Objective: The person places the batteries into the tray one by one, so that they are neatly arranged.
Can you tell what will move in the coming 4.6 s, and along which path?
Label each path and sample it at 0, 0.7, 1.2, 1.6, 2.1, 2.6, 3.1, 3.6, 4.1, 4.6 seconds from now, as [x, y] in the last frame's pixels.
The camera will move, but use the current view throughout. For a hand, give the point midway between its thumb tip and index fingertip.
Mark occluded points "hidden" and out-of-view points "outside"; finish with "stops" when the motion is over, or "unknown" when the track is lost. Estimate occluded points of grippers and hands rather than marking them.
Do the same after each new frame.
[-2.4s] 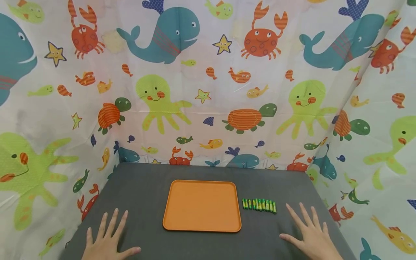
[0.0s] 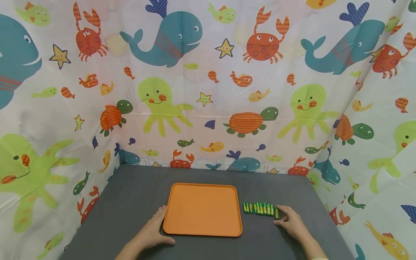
green and yellow battery: [277, 213] [279, 214] [275, 205] [269, 201] [263, 199] [252, 196] [241, 193] [230, 194] [218, 197] [211, 196]
right hand: [275, 213] [277, 213] [274, 203] [268, 199] [261, 197] [251, 194] [240, 192] [230, 193] [218, 195] [210, 195]

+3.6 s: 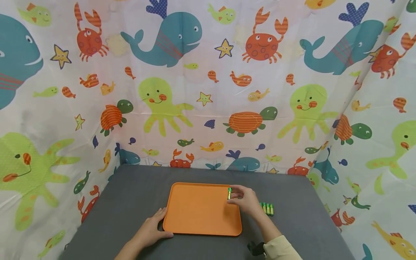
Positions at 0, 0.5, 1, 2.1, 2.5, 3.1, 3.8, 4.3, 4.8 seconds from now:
green and yellow battery: [229, 194] [218, 196] [210, 195] [194, 196] [189, 198] [188, 202] stops
right hand: [229, 192] [218, 195] [209, 194] [194, 195] [190, 197] [188, 201] [189, 200] [191, 196] [195, 189]

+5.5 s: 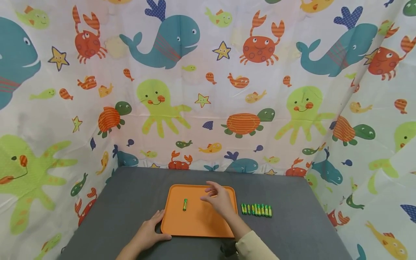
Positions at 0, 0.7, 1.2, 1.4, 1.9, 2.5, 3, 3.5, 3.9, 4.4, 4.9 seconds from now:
green and yellow battery: [270, 211] [270, 211] [270, 211] [270, 211] [270, 211] [270, 211] [270, 211] [272, 212] [275, 209] [271, 199] [263, 194]
right hand: [205, 188] [222, 189] [243, 189] [249, 193] [265, 202] [267, 210] [269, 211] [271, 210] [275, 208] [269, 197] [261, 192]

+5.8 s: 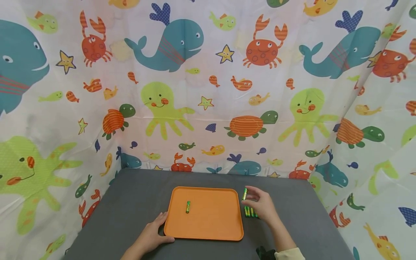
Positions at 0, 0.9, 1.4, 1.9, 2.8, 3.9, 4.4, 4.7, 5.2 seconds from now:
green and yellow battery: [245, 194] [229, 191] [221, 194] [211, 195] [197, 203] [191, 206] stops
right hand: [244, 193] [229, 190] [220, 192] [211, 195] [197, 202] [192, 205] [192, 203] [193, 202] [195, 197]

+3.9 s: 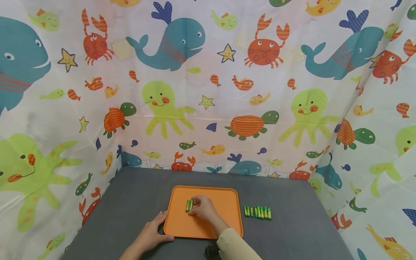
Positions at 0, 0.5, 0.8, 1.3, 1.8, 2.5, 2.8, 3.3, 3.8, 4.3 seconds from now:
right hand: [192, 204] [192, 203] [193, 202] [195, 196] [201, 191] [213, 192] [223, 195] [240, 199] [251, 200] [265, 208]

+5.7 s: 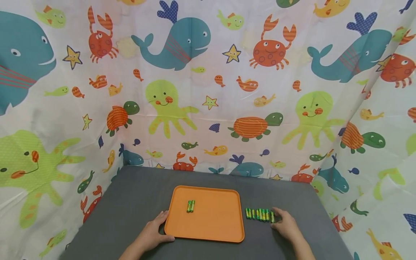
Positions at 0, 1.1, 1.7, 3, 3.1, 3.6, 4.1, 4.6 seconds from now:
green and yellow battery: [272, 217] [272, 207] [263, 204] [235, 195] [233, 195] [228, 199] [218, 196] [210, 196]
right hand: [272, 216] [271, 206] [261, 203] [234, 194] [232, 195] [226, 197] [217, 195] [209, 195]

